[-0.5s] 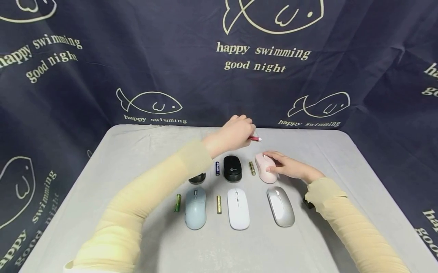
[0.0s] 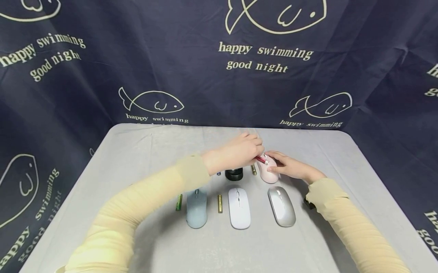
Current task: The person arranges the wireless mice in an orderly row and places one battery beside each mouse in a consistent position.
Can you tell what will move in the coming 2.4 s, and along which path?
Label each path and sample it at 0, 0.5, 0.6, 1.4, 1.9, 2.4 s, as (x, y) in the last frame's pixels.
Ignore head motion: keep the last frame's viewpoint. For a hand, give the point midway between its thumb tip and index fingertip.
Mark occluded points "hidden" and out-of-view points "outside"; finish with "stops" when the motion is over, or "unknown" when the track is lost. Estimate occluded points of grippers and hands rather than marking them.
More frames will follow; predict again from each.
red battery: (260, 159) (261, 182) (261, 187) (262, 206) stops
left hand: (261, 158) (264, 180) (264, 184) (269, 202) stops

